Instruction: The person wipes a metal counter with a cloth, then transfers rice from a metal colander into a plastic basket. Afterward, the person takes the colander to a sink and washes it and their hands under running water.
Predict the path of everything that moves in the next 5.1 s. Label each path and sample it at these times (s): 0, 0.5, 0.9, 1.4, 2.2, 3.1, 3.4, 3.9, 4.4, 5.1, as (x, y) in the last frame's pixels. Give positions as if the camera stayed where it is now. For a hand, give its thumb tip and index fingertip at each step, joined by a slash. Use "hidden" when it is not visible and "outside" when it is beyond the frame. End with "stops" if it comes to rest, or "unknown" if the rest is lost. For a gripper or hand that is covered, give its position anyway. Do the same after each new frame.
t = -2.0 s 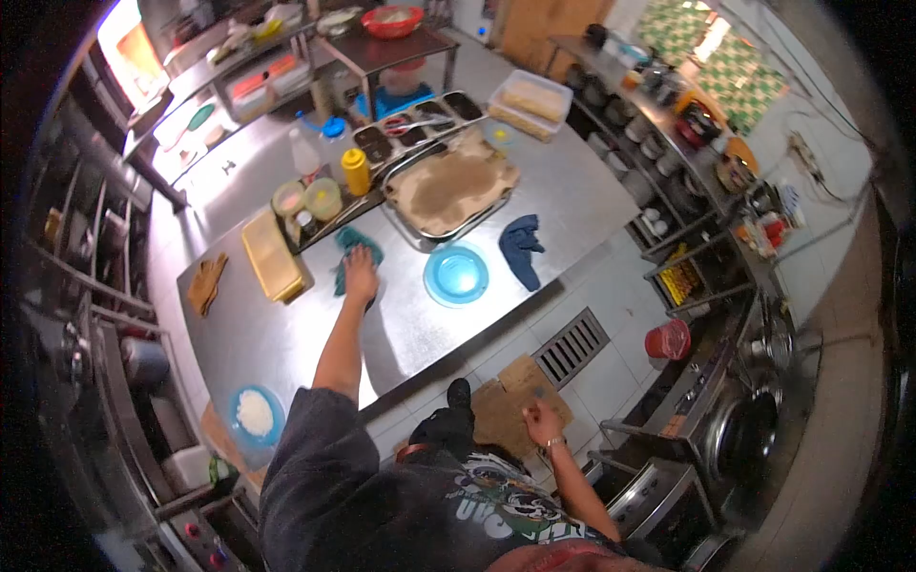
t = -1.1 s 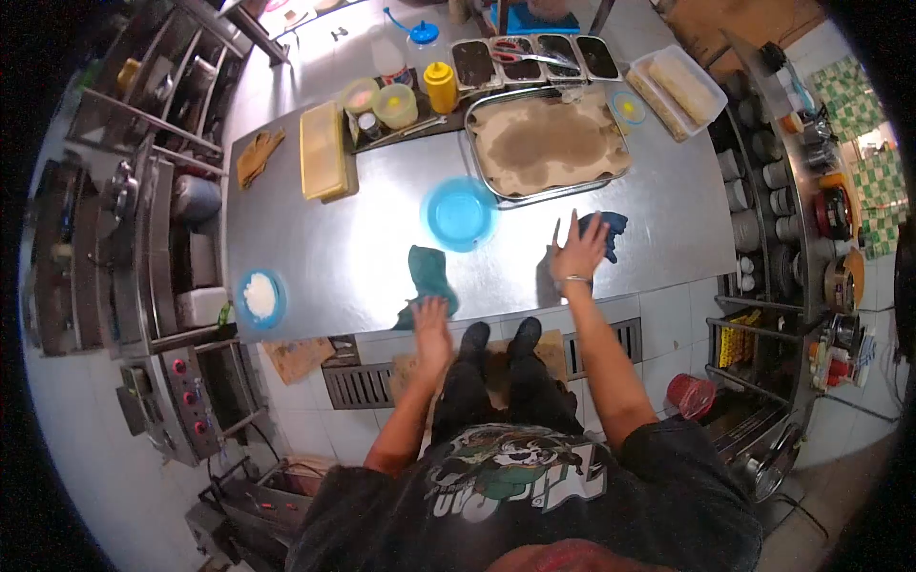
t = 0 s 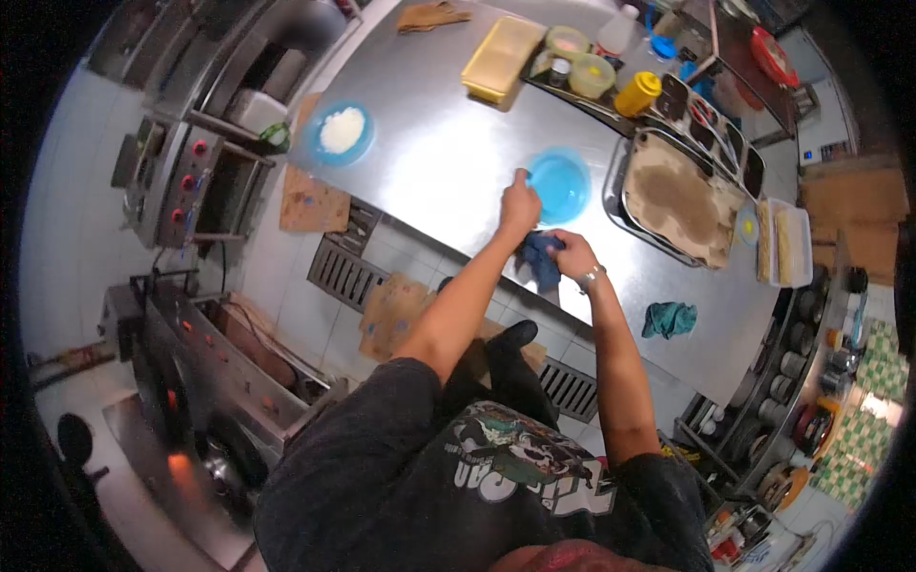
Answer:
dark blue cloth: (540, 257) (579, 210) (358, 298) (552, 233) (550, 218) (550, 218) (550, 218) (567, 212) (595, 486) (598, 525)
empty blue plate: (557, 184) (306, 354) (282, 310) (444, 184) (475, 164) stops
blue plate with rice: (341, 132) (341, 132) (341, 132) (341, 132) (340, 129) (360, 133) stops
left hand: (528, 186)/(523, 174) (291, 374)/(282, 372) (267, 333)/(260, 328) (408, 197)/(405, 188) (340, 153)/(321, 154) (371, 175)/(363, 175) (523, 270)/(531, 240) (560, 249)/(566, 226) (609, 481)/(605, 479) (661, 355)/(687, 349)
right hand: (554, 249)/(548, 236) (532, 226)/(544, 216) (342, 278)/(327, 281) (528, 245)/(528, 223) (518, 424)/(518, 422) (512, 434)/(494, 428) (509, 452)/(487, 439) (530, 488)/(509, 475) (602, 514)/(622, 516) (612, 524)/(607, 521)

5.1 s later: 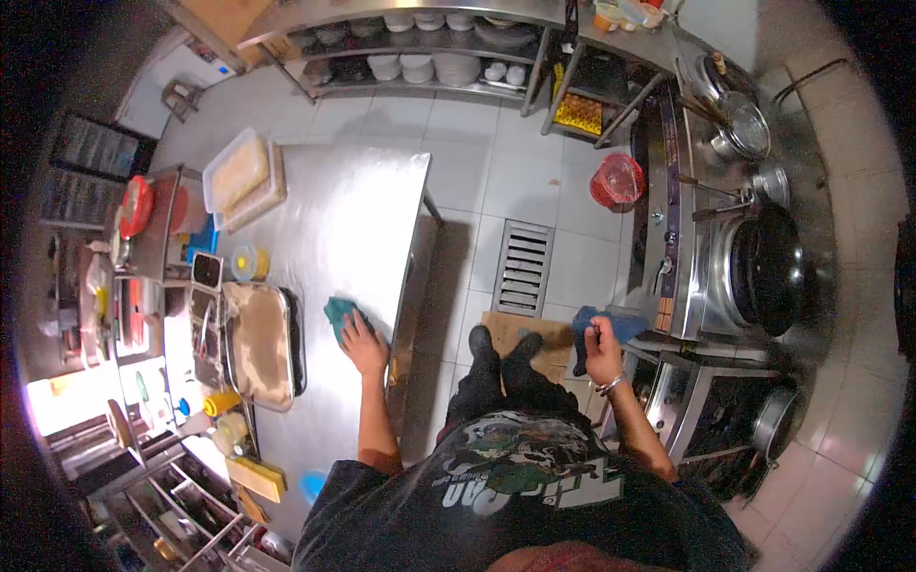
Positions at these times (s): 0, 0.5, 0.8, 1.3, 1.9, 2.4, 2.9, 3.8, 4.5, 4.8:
green cloth: (341, 315) (312, 388) (312, 373) (312, 373) (312, 373) (312, 373) (312, 373) (312, 373) hidden hidden
dark blue cloth: (601, 329) (544, 310) (554, 236) (565, 89) (543, 8) outside (379, 20) (217, 58) (155, 105) (141, 123)
left hand: (377, 332)/(356, 311) (323, 345)/(305, 332) (483, 227)/(473, 207) (574, 79)/(557, 74) (401, 55)/(387, 64) (394, 46)/(385, 61) (384, 6)/(357, 18) (220, 50)/(198, 61) (145, 111)/(149, 109) (134, 117)/(138, 120)
right hand: (588, 328)/(592, 323) (574, 283)/(568, 281) (568, 209)/(555, 199) (581, 84)/(582, 81) outside outside outside/(365, 5) (216, 49)/(205, 55) (143, 94)/(136, 100) (130, 125)/(129, 128)

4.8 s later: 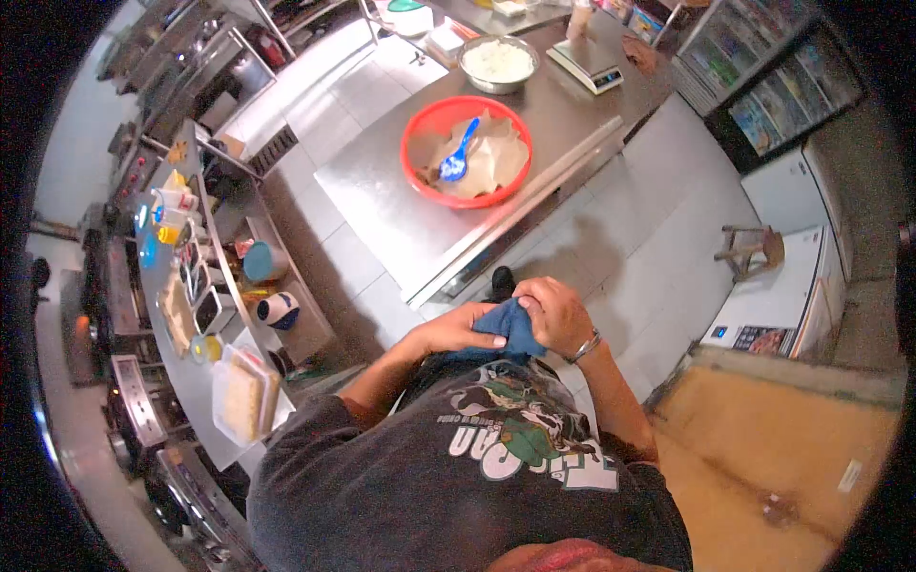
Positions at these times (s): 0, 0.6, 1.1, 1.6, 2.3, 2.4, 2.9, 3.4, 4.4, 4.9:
dark blue cloth: (505, 327) (404, 73) (419, 65) (459, 78) (462, 90) (467, 95) (430, 236) (446, 242) (496, 67) (501, 82)
red plastic basket lined with paper: (465, 152) (465, 152) (481, 119) (480, 139) (580, 101) (585, 101) (518, 109) (512, 108) (520, 107) (510, 106)
blue rice paddle: (458, 154) (463, 148) (490, 132) (500, 139) (640, 119) (644, 119) (571, 97) (570, 85) (538, 76) (535, 79)
metal colander: (498, 64) (498, 64) (498, 64) (497, 63) (496, 68) (494, 67) (425, 182) (436, 186) (513, 56) (515, 74)
left hand: (506, 342)/(518, 329) (388, 62)/(385, 65) (409, 49)/(417, 58) (460, 60)/(458, 66) (462, 73)/(458, 75) (464, 76)/(459, 80) (413, 222)/(403, 221) (425, 228)/(409, 229) (508, 77)/(505, 71) (513, 95)/(513, 87)
right hand: (522, 306)/(521, 295) (467, 147)/(453, 138) (520, 127)/(515, 122) (515, 135)/(518, 140) (629, 123)/(633, 126) (634, 124)/(638, 128) (571, 111)/(573, 114) (571, 90)/(570, 95) (548, 87)/(549, 81) (545, 90)/(545, 79)

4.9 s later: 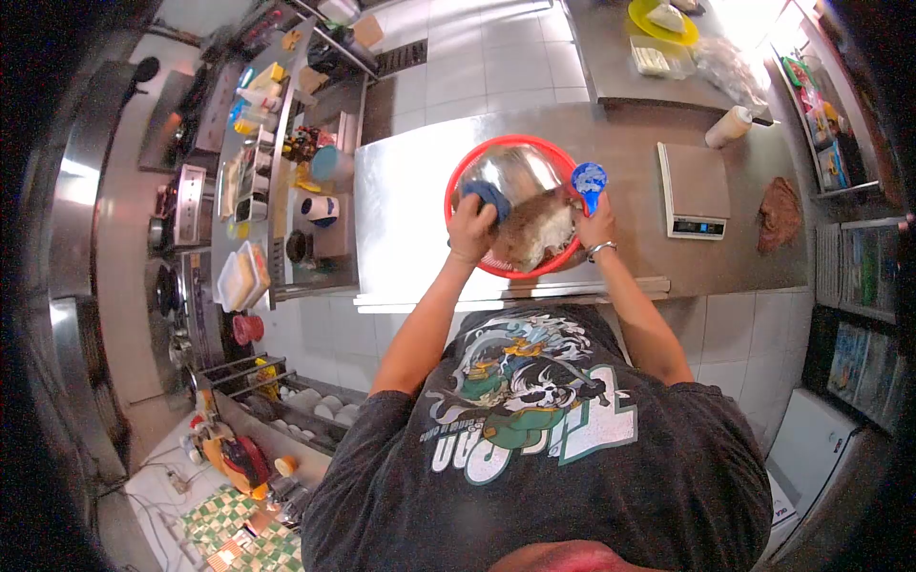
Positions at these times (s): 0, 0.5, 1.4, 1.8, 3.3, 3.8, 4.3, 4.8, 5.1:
dark blue cloth: (485, 197) (451, 189) (460, 181) (446, 171) (442, 174) (458, 166) (439, 164) (410, 164) (399, 163)
blue rice paddle: (588, 184) (554, 198) (519, 188) (506, 185) (481, 168) (497, 154) (513, 141) (483, 120) (458, 180)
metal colander: (512, 193) (498, 176) (504, 171) (506, 172) (503, 162) (512, 148) (499, 142) (489, 135) (486, 141)
left hand: (492, 218)/(489, 214) (466, 208)/(461, 202) (470, 201)/(463, 198) (456, 185)/(452, 182) (457, 186)/(450, 182) (474, 183)/(465, 181) (450, 176)/(444, 172) (422, 164)/(415, 162) (417, 165)/(407, 155)
right hand: (582, 208)/(594, 194) (575, 211)/(578, 188) (525, 181)/(530, 179) (530, 204)/(525, 190) (515, 187)/(516, 186) (509, 185)/(506, 175) (516, 184)/(525, 172) (499, 154)/(493, 140) (482, 179)/(470, 166)

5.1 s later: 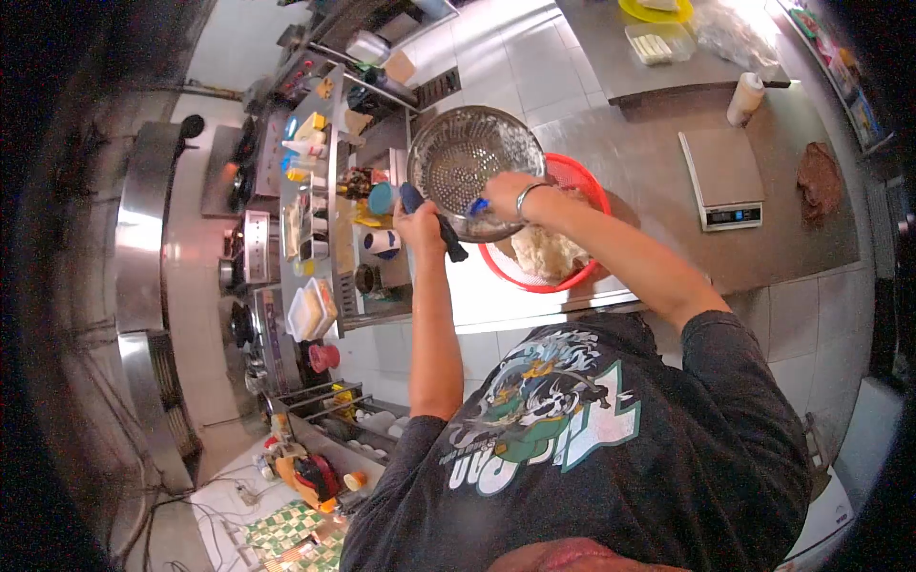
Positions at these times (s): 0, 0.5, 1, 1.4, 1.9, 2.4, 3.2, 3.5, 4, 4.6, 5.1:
dark blue cloth: (417, 202) (426, 204) (428, 205) (468, 206) (448, 201) (444, 209) (442, 281) (450, 284) (510, 286) (532, 299) (532, 305)
blue rice paddle: (478, 207) (474, 162) (513, 154) (516, 178) (519, 205) (524, 182) (534, 234) (580, 233) (549, 223) (521, 247) (558, 250)
metal colander: (475, 173) (485, 180) (480, 177) (507, 169) (485, 170) (479, 182) (425, 243) (432, 242) stops
left hand: (433, 201)/(423, 194) (441, 209)/(432, 199) (443, 211)/(436, 214) (482, 217)/(473, 220) (467, 210)/(454, 213) (456, 220)/(448, 221) (423, 277)/(417, 275) (431, 279)/(431, 277) (492, 259)/(492, 259) (510, 276)/(504, 273) (512, 277)/(512, 272)
right hand: (500, 204)/(489, 192) (510, 179)/(493, 160) (541, 185)/(532, 161) (538, 206)/(537, 200) (542, 211)/(535, 191) (547, 215)/(543, 196) (551, 236)/(544, 225) (594, 237)/(595, 227) (566, 221)/(561, 215) (538, 239)/(527, 234) (570, 242)/(569, 235)

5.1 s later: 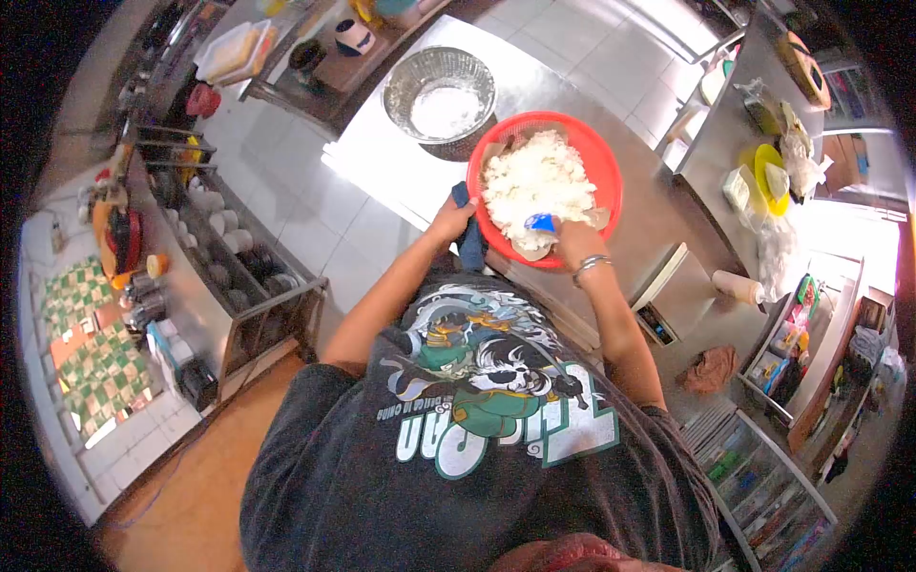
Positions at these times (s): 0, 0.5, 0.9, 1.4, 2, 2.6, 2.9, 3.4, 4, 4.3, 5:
dark blue cloth: (469, 236) (476, 236) (494, 257) (439, 203) (408, 139) (392, 119) (433, 127) (482, 168) (469, 179) (427, 178) (498, 173)
red plastic basket lined with paper: (544, 189) (544, 188) (555, 190) (560, 199) stops
blue rice paddle: (541, 223) (556, 195) (548, 187) (565, 163) (578, 212) (566, 158) (515, 64) (490, 142) (541, 116) (583, 192) (518, 182)
metal colander: (439, 96) (439, 96) (439, 96) (439, 96) (439, 95) (438, 88) (508, 112) (561, 130) (535, 141) (486, 127) (556, 147)
left hand: (478, 199)/(477, 190) (479, 200)/(479, 191) (501, 224)/(500, 210) (426, 171)/(440, 182) (394, 108)/(404, 116) (390, 92)/(383, 90) (443, 106)/(437, 101) (485, 153)/(484, 146) (463, 151)/(463, 146) (416, 150)/(413, 145) (506, 186)/(505, 177)
right hand: (559, 230)/(560, 221) (565, 216)/(568, 211) (560, 202)/(561, 195) (582, 182)/(582, 173) (588, 240)/(594, 219) (582, 195)/(589, 166) (540, 105)/(538, 69) (508, 174)/(500, 175) (549, 150)/(547, 158) (596, 219)/(601, 201) (523, 202)/(530, 210)

